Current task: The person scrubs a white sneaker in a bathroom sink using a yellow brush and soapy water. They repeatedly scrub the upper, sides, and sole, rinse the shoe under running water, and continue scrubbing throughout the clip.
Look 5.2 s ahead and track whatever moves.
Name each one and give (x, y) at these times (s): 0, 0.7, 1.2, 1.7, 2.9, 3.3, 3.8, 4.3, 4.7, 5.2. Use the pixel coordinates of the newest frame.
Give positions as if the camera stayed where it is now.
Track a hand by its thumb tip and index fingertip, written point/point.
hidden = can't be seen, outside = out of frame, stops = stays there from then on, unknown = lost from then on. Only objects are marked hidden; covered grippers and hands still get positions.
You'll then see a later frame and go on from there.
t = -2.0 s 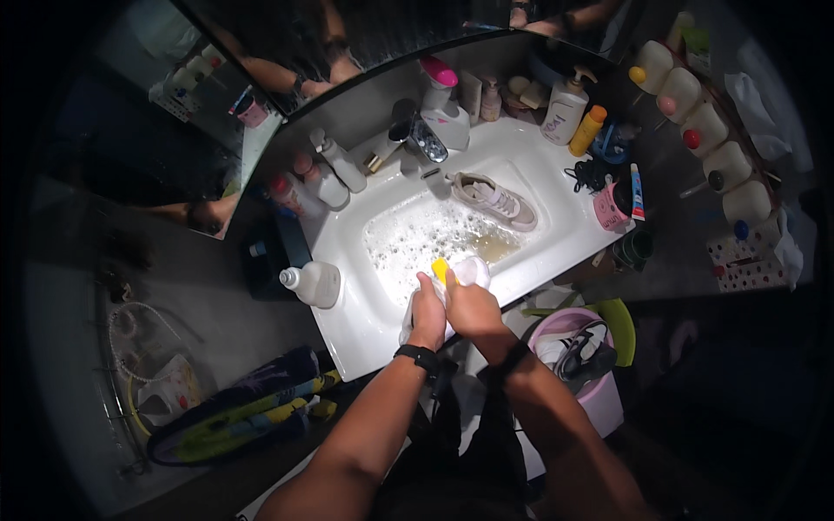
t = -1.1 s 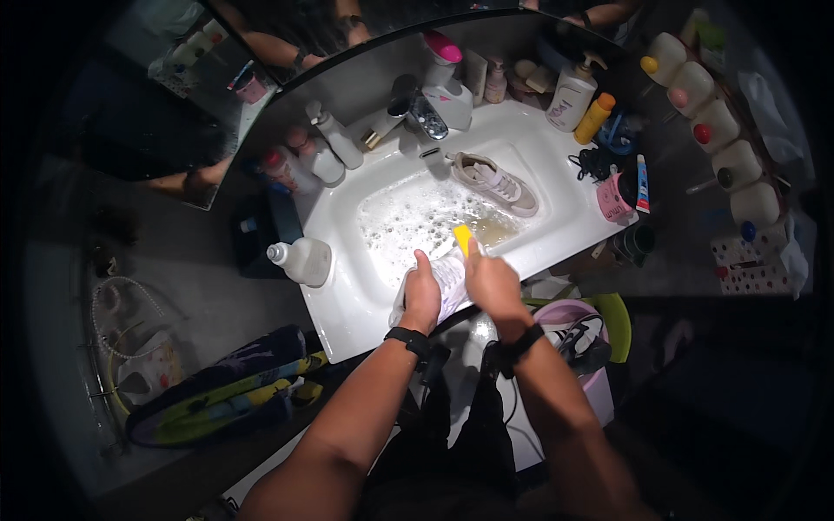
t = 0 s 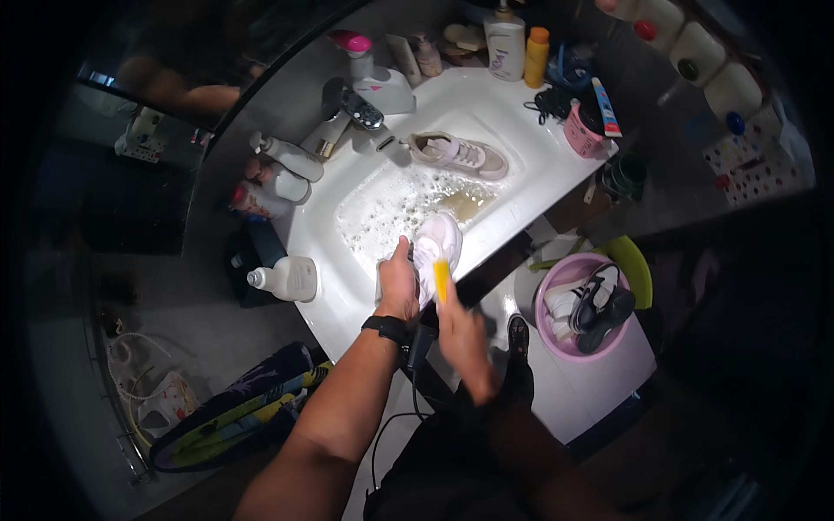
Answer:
white sneaker: (427, 260) (429, 256) (438, 263) (451, 255) (434, 276) (420, 274) (418, 271) (421, 268) (427, 257) (431, 259)
yellow scrub brush: (442, 279) (462, 233) (458, 243) (467, 209) (414, 255) (408, 259) (436, 252) (395, 264) (443, 226) (439, 233)
left hand: (397, 237)/(417, 249) (410, 247)/(418, 263) (424, 250)/(427, 267) (440, 251)/(437, 270) (459, 279)/(439, 264) (452, 270)/(437, 258) (445, 277)/(440, 265) (450, 272)/(452, 269) (444, 270)/(445, 271) (442, 273)/(443, 272)
right hand: (442, 298)/(450, 271) (455, 263)/(457, 259) (455, 249)/(458, 239) (481, 238)/(479, 253) (457, 250)/(447, 238) (444, 252)/(431, 240) (445, 256)/(435, 247) (417, 260)/(413, 252) (450, 243)/(443, 232) (453, 249)/(437, 234)

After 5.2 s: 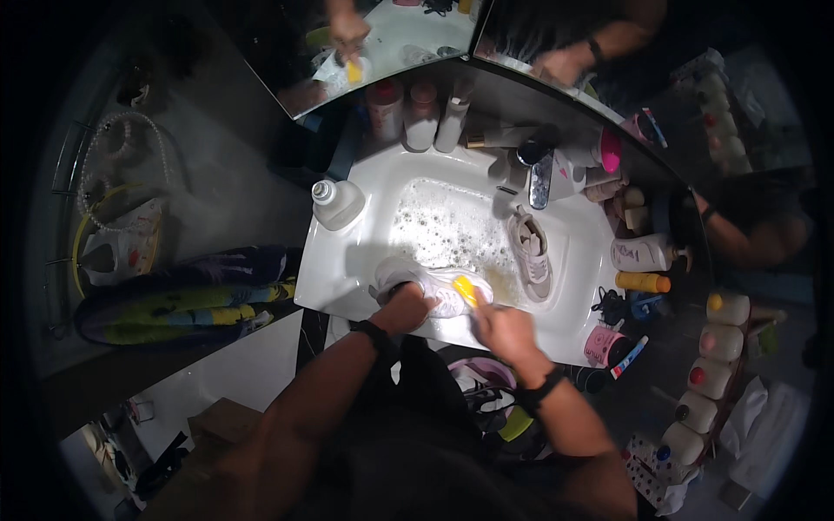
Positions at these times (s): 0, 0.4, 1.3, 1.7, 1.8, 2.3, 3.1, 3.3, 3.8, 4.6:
white sneaker: (435, 288) (433, 286) (434, 288) (417, 284) (410, 284) (429, 285) (444, 293) (445, 301) (436, 333) (407, 329)
yellow scrub brush: (465, 290) (449, 282) (504, 303) (446, 296) (414, 269) (396, 292) (450, 271) (474, 287) (463, 333) (439, 334)
left hand: (432, 307)/(431, 303) (429, 311)/(425, 306) (427, 310)/(427, 303) (444, 308)/(435, 301) (445, 305)/(438, 292) (450, 310)/(447, 302) (448, 310)/(435, 298) (450, 316)/(431, 298) (452, 329)/(449, 303) (419, 338)/(429, 326)
right hand: (462, 311)/(463, 288) (458, 306)/(463, 285) (489, 318)/(496, 300) (463, 300)/(459, 283) (435, 290)/(431, 273) (415, 301)/(415, 292) (455, 284)/(450, 268) (482, 313)/(477, 298) (462, 354)/(463, 339) (435, 345)/(454, 330)

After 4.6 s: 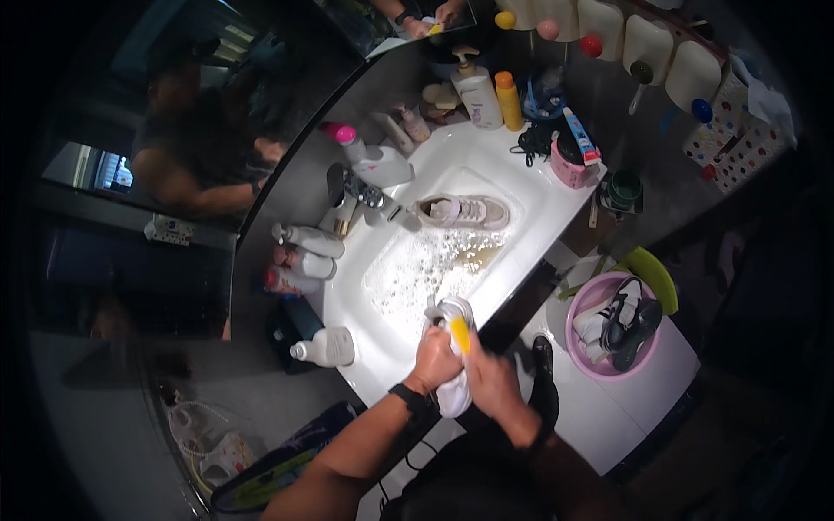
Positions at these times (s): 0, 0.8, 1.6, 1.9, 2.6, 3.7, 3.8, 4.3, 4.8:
white sneaker: (455, 357) (452, 353) (452, 359) (455, 358) (456, 352) (432, 331) (426, 334) (430, 347) (430, 338)
yellow scrub brush: (460, 335) (451, 302) (433, 295) (436, 303) (468, 308) (494, 314) (480, 324) (412, 330) (451, 336)
left hand: (471, 352)/(466, 337) (471, 351)/(462, 338) (472, 348)/(468, 337) (472, 347)/(465, 336) (473, 348)/(457, 333) (460, 362)/(457, 353) (470, 366)/(458, 351) (481, 357)/(474, 354) (474, 350)/(469, 344)
right hand: (466, 344)/(469, 320) (465, 329)/(466, 307) (457, 336)/(457, 311) (454, 327)/(454, 312) (471, 326)/(473, 312) (505, 325)/(502, 307) (496, 337)/(489, 318) (446, 345)/(439, 326) (454, 342)/(451, 328)

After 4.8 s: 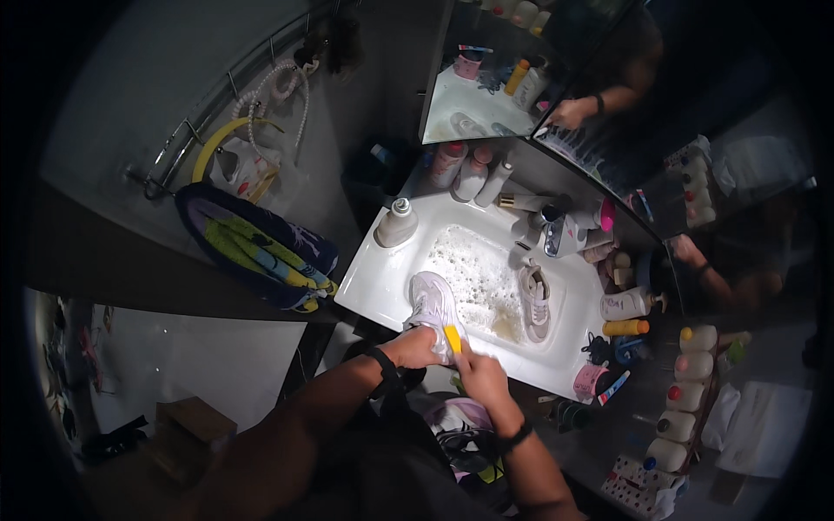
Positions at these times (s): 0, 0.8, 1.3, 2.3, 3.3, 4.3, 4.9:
white sneaker: (435, 315) (459, 326) (460, 329) (460, 329) (466, 325) (462, 316) (463, 317)
yellow scrub brush: (452, 339) (469, 323) (468, 354) (477, 357) (463, 355) (479, 329) (489, 334)
left hand: (442, 360)/(441, 350) (453, 375)/(450, 361) (448, 376)/(447, 366) (453, 374)/(452, 360) (454, 363)/(464, 354) (450, 358)/(458, 355) (452, 355)/(453, 352)
right hand: (452, 346)/(455, 334) (469, 334)/(472, 328) (473, 357)/(472, 344) (480, 366)/(479, 355) (463, 364)/(475, 353) (467, 348)/(480, 339) (466, 359)/(487, 349)

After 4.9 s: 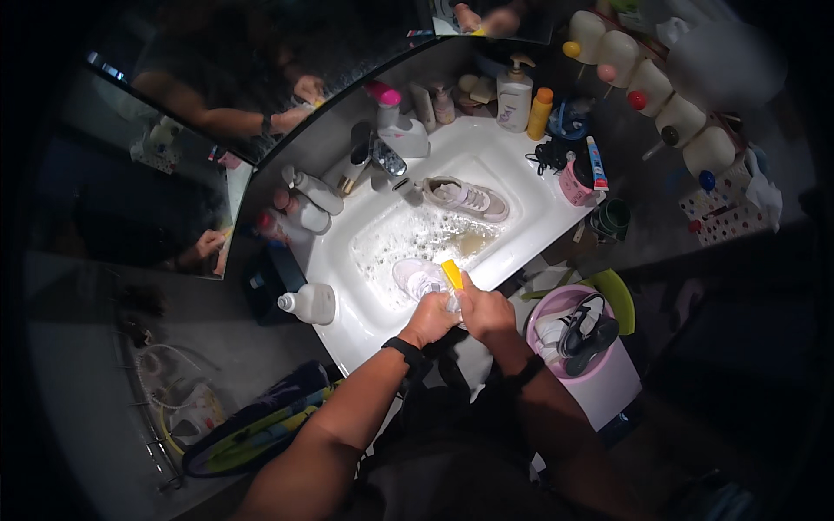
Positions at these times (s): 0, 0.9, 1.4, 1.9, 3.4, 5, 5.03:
white sneaker: (431, 284) (441, 290) (441, 297) (451, 298) (410, 259) (428, 256) (427, 255)
yellow scrub brush: (452, 275) (466, 296) (413, 265) (425, 271) (400, 258) (445, 236) (444, 239)
left hand: (461, 315)/(461, 311) (463, 323)/(459, 317) (476, 328)/(460, 322) (477, 326)/(467, 319) (402, 270)/(411, 275) (412, 247)/(426, 261) (414, 245)/(428, 258)
right hand: (462, 311)/(467, 284) (475, 306)/(472, 306) (423, 267)/(429, 262) (439, 271)/(447, 266) (414, 246)/(404, 238) (455, 241)/(450, 232) (454, 245)/(448, 236)

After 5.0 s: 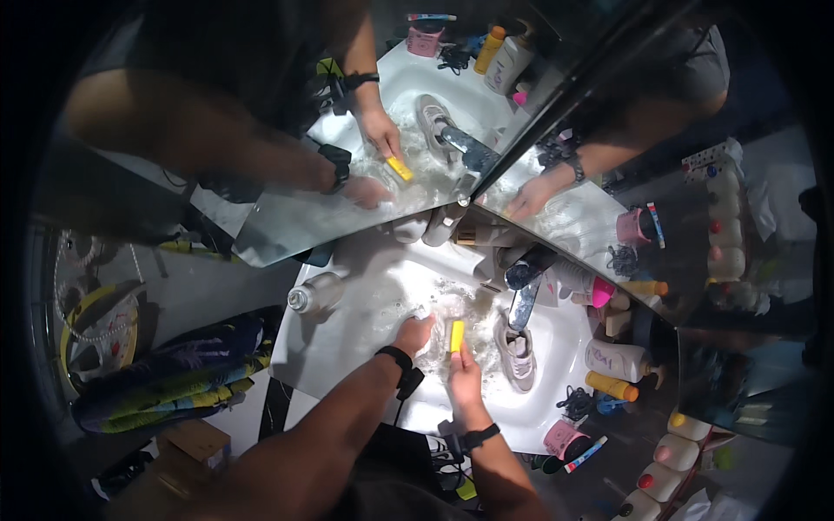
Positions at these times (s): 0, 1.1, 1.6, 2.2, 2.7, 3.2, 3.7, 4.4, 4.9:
white sneaker: (430, 326) (423, 355) (436, 355) (430, 356) (427, 364) (417, 347) (420, 352) (431, 356) (420, 349)
yellow scrub brush: (455, 336) (450, 363) (467, 371) (442, 368) (421, 358) (462, 319) (402, 316) (414, 331) (444, 339)
left hand: (433, 312)/(427, 324) (424, 354)/(416, 357) (425, 344)/(416, 358) (421, 339)/(416, 358) (414, 330)/(410, 366) (405, 335)/(397, 341) (416, 345)/(401, 332) (421, 357)/(408, 331) (409, 336)/(398, 338)
right hand: (455, 352)/(459, 337) (464, 379)/(463, 366) (487, 389)/(487, 370) (455, 372)/(449, 356) (443, 368)/(432, 356) (467, 327)/(469, 317) (416, 327)/(416, 309) (431, 346)/(428, 329) (465, 353)/(459, 345)

